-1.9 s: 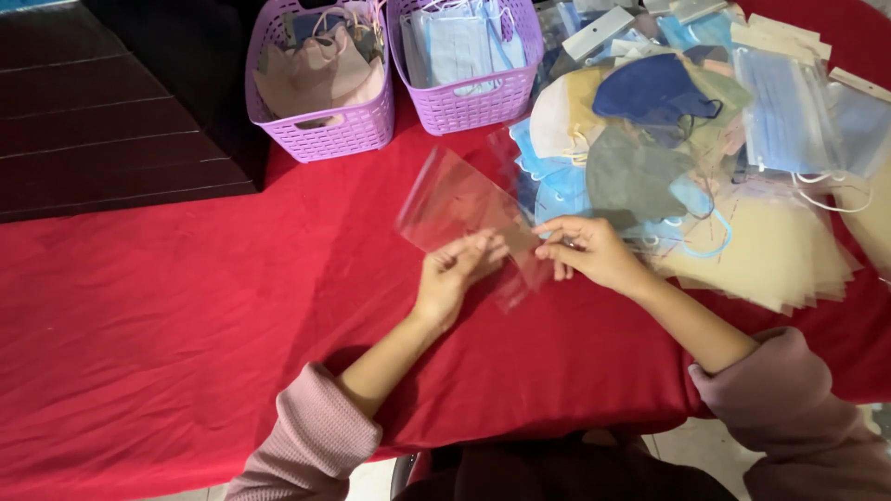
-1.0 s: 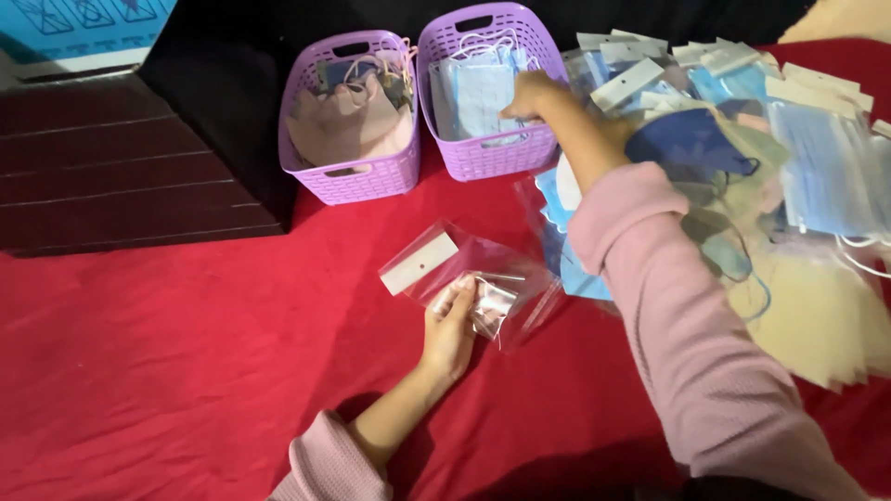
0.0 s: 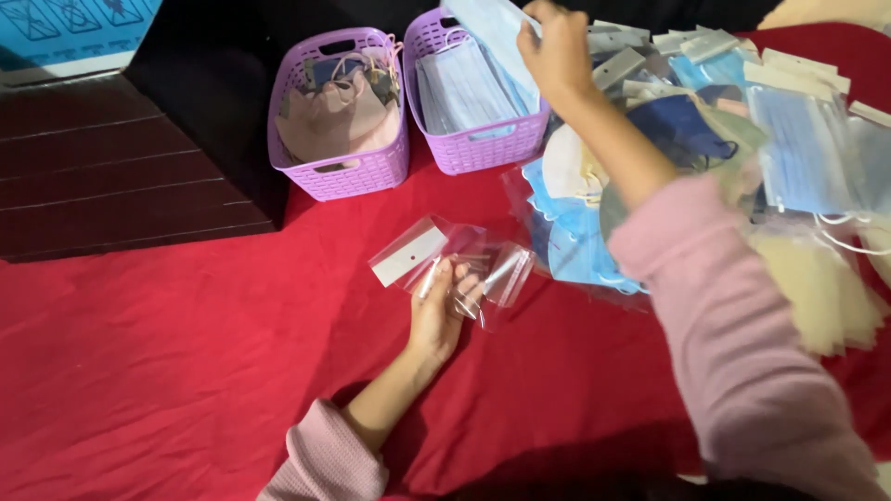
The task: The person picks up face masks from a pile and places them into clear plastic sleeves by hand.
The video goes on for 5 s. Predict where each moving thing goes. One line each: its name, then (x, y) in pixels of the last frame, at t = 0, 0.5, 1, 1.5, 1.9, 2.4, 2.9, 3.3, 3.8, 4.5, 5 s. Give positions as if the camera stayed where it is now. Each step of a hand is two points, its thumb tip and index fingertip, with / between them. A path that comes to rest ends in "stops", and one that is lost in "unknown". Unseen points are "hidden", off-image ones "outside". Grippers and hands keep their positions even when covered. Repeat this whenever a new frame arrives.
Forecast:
bright blue surgical mask: (498, 35) (529, 275) (535, 280) (535, 276) (540, 285) (532, 285) (696, 260) (601, 339) (581, 327) (568, 321) (558, 307)
left hand: (447, 268)/(455, 261) (467, 268)/(472, 268) (483, 277)/(493, 271) (482, 279)/(493, 273) (483, 280)/(492, 275) (480, 280)/(488, 273) (465, 266)/(475, 255) (464, 263)/(475, 260) (466, 265)/(481, 262) (511, 299)/(504, 258) (505, 291)/(495, 256)
right hand: (530, 27)/(526, 20) (555, 307)/(558, 303) (525, 272)/(508, 214) (507, 194)/(497, 192) (534, 219)/(513, 202) (533, 262)/(528, 244) (644, 203)/(617, 222) (556, 311)/(547, 307) (551, 283)/(553, 278) (554, 265)/(556, 284) (558, 286)/(565, 292)

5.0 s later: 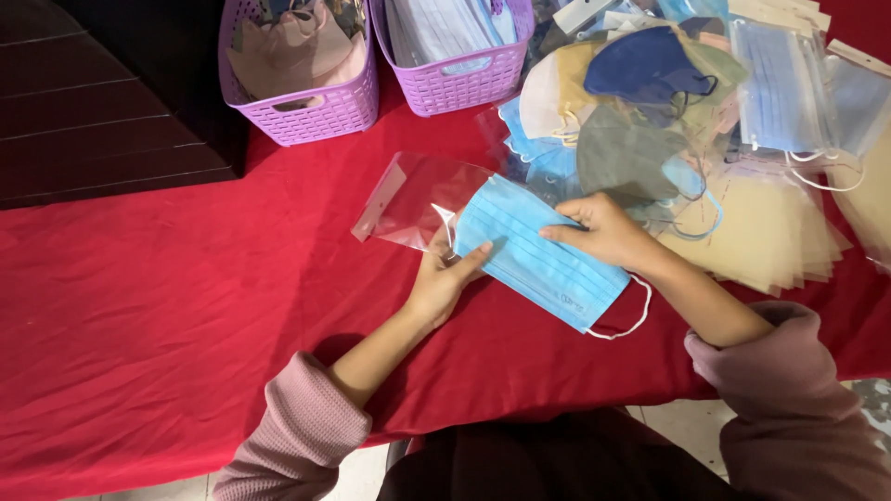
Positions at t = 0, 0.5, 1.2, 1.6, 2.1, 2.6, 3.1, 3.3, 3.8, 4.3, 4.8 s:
bright blue surgical mask: (540, 253) (549, 254) (522, 236) (488, 211) (475, 215) (475, 220) (458, 212) (445, 206) (461, 210) stops
left hand: (486, 238)/(476, 204) (481, 238)/(477, 239) (480, 235)/(483, 235) (469, 232)/(472, 230) (493, 253)/(495, 255) (463, 222)/(462, 218) (468, 225)/(470, 220) (454, 223)/(456, 221) (471, 236)/(471, 230) (470, 242)/(472, 236) (477, 246)/(480, 245)
right hand: (540, 233)/(547, 240) (548, 230)/(555, 236) (550, 251)/(551, 238) (546, 231)/(548, 219) (528, 233)/(527, 224) (535, 238)/(532, 226) (538, 226)/(532, 220) (557, 217)/(551, 210) (545, 229)/(550, 221) (542, 236)/(523, 218) (542, 227)/(537, 207)

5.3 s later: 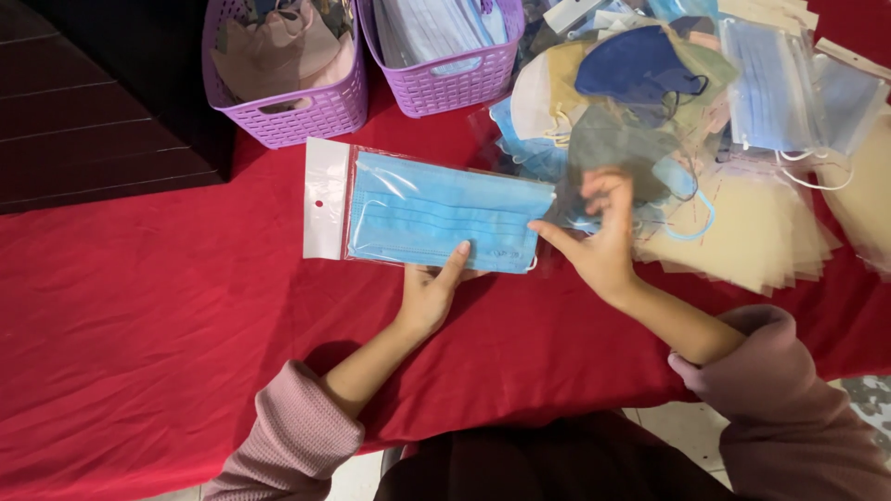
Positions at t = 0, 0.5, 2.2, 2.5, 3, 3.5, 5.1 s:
clear plastic sleeve with white header: (429, 210) (639, 63) (707, 72) stops
bright blue surgical mask: (445, 213) (640, 68) (707, 78) stops
clear plastic sleeve with white header: hidden hidden (864, 183) (630, 138) (462, 210) (455, 215) (408, 205)
pale blue surgical masks with white edges: (429, 31) (429, 31) (429, 31) (429, 31) (429, 31) (429, 31) outside
left hand: (467, 235)/(476, 238) (460, 238)/(454, 205) (463, 239)/(469, 213) (479, 247)/(501, 231) (478, 254)/(463, 208) (476, 248)/(473, 227) (423, 221)/(422, 213)
right hand: (531, 222)/(584, 187) (668, 129)/(696, 129) (857, 143)/(860, 138) (596, 192)/(594, 185) (514, 252)/(517, 195) (540, 210)/(539, 181) outside

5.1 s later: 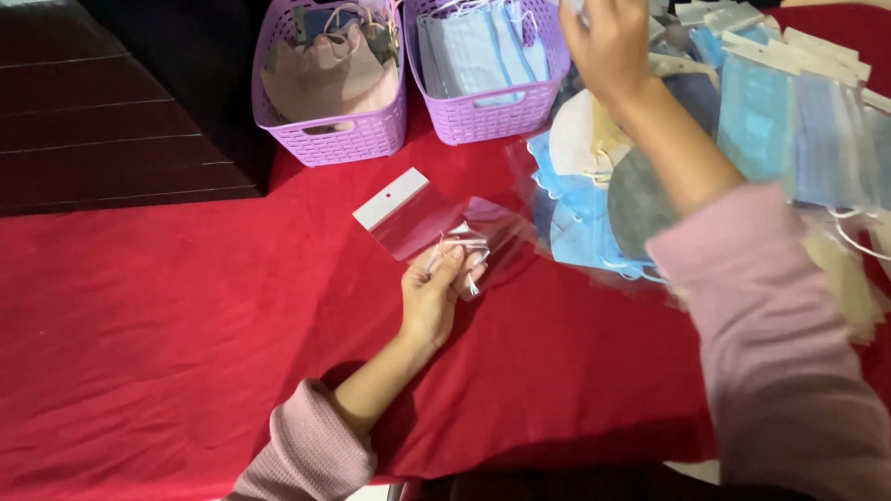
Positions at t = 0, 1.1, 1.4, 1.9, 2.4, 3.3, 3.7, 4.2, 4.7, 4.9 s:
clear plastic sleeve with white header: (445, 234) (470, 248) (459, 250) (444, 247) (458, 234) (462, 247) (454, 262) (474, 263) (482, 257) (470, 254)
pale blue surgical masks with white edges: (574, 7) (545, 296) (557, 307) (572, 312) (604, 317) (588, 322) (589, 347) (586, 342) (576, 331) (567, 316)
left hand: (459, 250)/(458, 242) (511, 293)/(515, 273) (501, 282)/(504, 270) (473, 254)/(474, 246) (466, 251)/(466, 236) (479, 257)/(485, 241) (497, 277)/(499, 252) (520, 292)/(519, 258) (532, 293)/(530, 269) (515, 282)/(517, 271)
right hand: outside/(577, 6) (542, 217)/(515, 183) (565, 243)/(544, 173) (581, 303)/(572, 265) (601, 275)/(595, 273) (578, 283)/(607, 297) (555, 304)/(581, 315) (558, 296)/(571, 302) (554, 291)/(560, 294) (566, 312)/(568, 301)

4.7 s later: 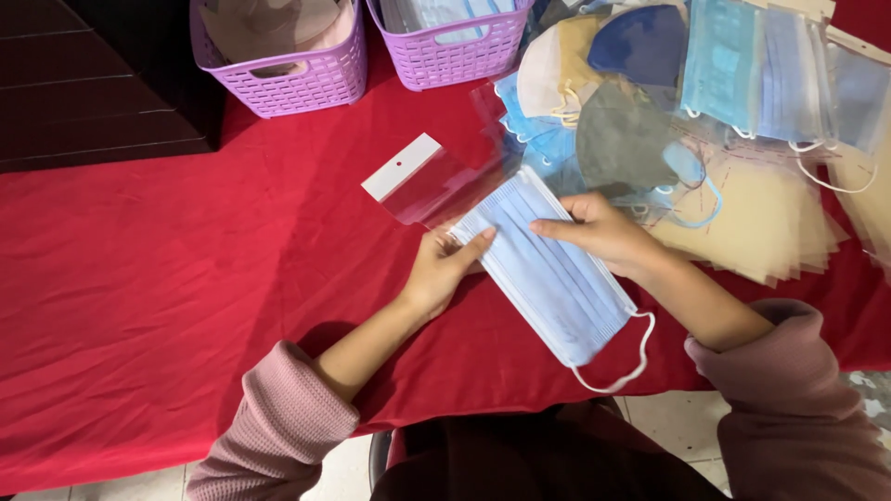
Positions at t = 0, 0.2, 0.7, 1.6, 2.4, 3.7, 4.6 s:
clear plastic sleeve with white header: (448, 198) (437, 196) (455, 206) (444, 206) (457, 208) (464, 208) (475, 213)
pale blue surgical masks with white edges: (543, 264) (534, 251) (535, 257) (465, 214) (477, 218) (480, 219) (489, 225)
left hand: (499, 231)/(498, 209) (483, 222)/(485, 213) (512, 240)/(510, 235) (498, 234)/(499, 231) (506, 243)/(507, 239) (508, 250)/(515, 245) (515, 259)/(519, 256)
right hand: (520, 226)/(527, 230) (533, 247)/(535, 237) (524, 246)/(534, 248) (542, 232)/(557, 188) (535, 275)/(530, 239) (546, 262)/(533, 255) (540, 268)/(537, 264)

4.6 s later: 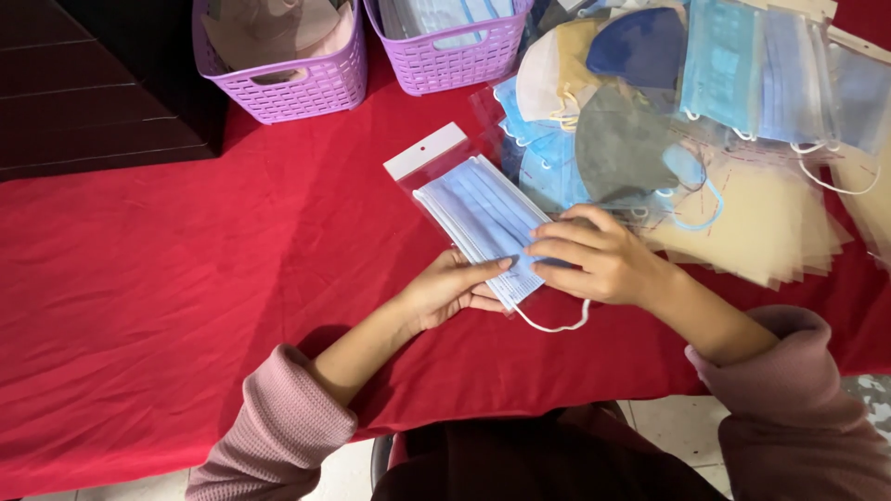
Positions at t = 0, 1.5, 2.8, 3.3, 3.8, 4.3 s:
pale blue surgical masks with white edges: (487, 231) (481, 214) (482, 211) (485, 212) (494, 218) (484, 212)
left hand: (513, 264)/(518, 261) (513, 268)/(520, 270) (513, 267)/(517, 271) (514, 263)/(518, 272) (519, 286)/(526, 285) (515, 269)/(520, 278)
right hand: (538, 274)/(536, 270) (526, 267)/(534, 266) (563, 245)/(551, 249) (537, 271)/(542, 271) (550, 241)/(536, 245) (561, 242)/(537, 221)

